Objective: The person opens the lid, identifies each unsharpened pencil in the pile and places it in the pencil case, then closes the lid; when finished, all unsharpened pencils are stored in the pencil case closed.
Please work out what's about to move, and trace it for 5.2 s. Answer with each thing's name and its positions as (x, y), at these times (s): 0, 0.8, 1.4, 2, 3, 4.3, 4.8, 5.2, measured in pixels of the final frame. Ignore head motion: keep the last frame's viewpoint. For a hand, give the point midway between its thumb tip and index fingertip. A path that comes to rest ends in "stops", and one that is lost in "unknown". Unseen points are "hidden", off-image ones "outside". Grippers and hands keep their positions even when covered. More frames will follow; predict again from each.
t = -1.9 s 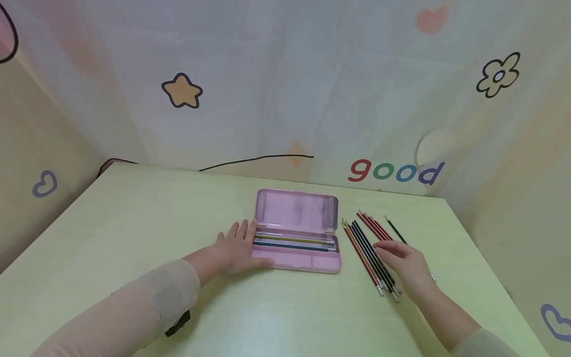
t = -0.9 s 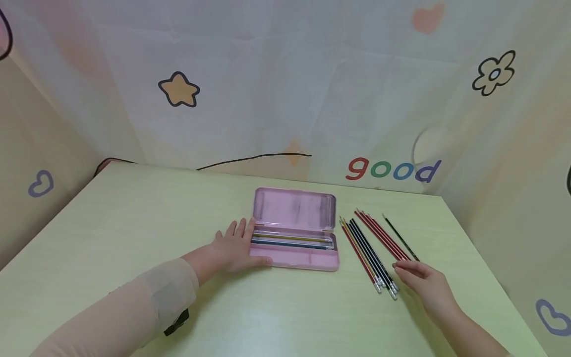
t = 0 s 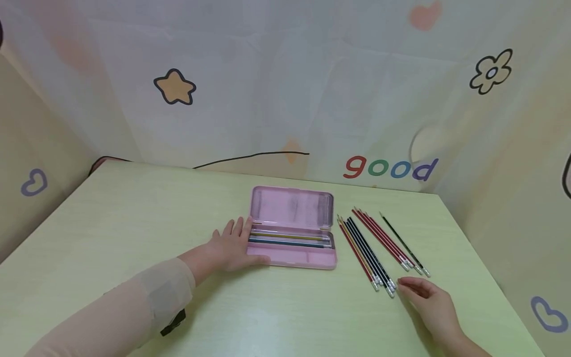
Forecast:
red unsharpened pencil: (381, 240) (381, 240) (381, 240) (381, 238) (382, 238) (339, 233) (304, 235) (295, 238)
black patterned unsharpened pencil: (372, 252) (372, 246) (371, 243) stops
right hand: (393, 274) (392, 271) (390, 267) (403, 264) (409, 256) (376, 238) (348, 235) (337, 231)

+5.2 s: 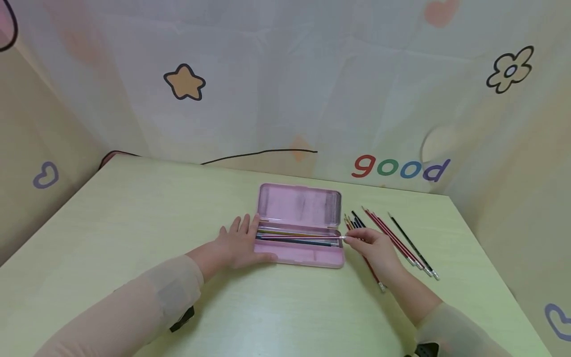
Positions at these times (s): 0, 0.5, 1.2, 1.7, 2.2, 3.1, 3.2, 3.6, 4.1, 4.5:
black patterned unsharpened pencil: (360, 221) (360, 221) (360, 221) (360, 221) (360, 221) (376, 244) (376, 243) (378, 237) (386, 231) (370, 229)
right hand: (344, 231) (338, 233) (346, 233) (378, 246) (396, 256) (395, 267) (395, 267) (401, 260) (414, 248) (405, 244)

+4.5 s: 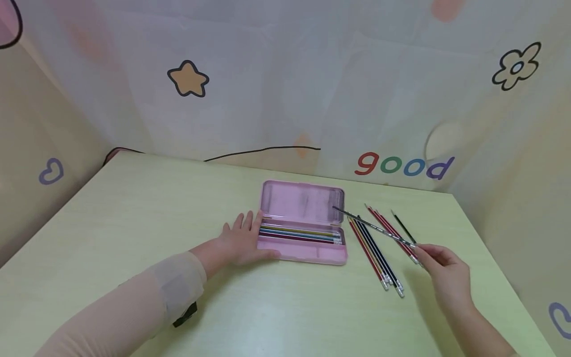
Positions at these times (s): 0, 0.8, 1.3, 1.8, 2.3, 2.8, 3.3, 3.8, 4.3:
black patterned unsharpened pencil: (375, 227) (327, 232) (314, 228) (305, 227) stops
right hand: (408, 242) (366, 234) (354, 227) (346, 226) (341, 225) (356, 226) (387, 241) (393, 256) (395, 269)

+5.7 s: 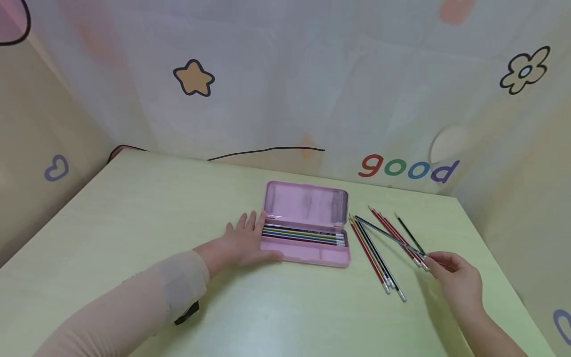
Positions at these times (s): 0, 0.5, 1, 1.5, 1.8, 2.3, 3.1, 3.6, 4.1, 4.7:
blue unsharpened pencil: (391, 237) (375, 222) (342, 223) (313, 230) (303, 233) (301, 237) stops
dark green unsharpened pencil: (381, 260) (381, 260) (381, 260) (381, 260) (381, 260) (381, 260) (381, 260) (381, 256) (389, 246) (372, 224)
right hand: (418, 252) (408, 236) (380, 231) (353, 229) (342, 230) (341, 232) (394, 268) (398, 282) (417, 260) (405, 238)

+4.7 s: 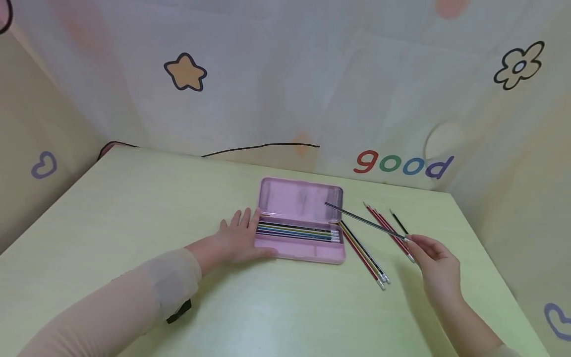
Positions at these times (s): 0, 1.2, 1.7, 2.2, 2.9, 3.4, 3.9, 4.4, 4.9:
dark green unsharpened pencil: (367, 221) (309, 225) (299, 227) stops
right hand: (400, 234) (347, 223) (337, 225) (336, 228) (345, 230) (353, 249) (347, 249) (341, 244) (348, 243)

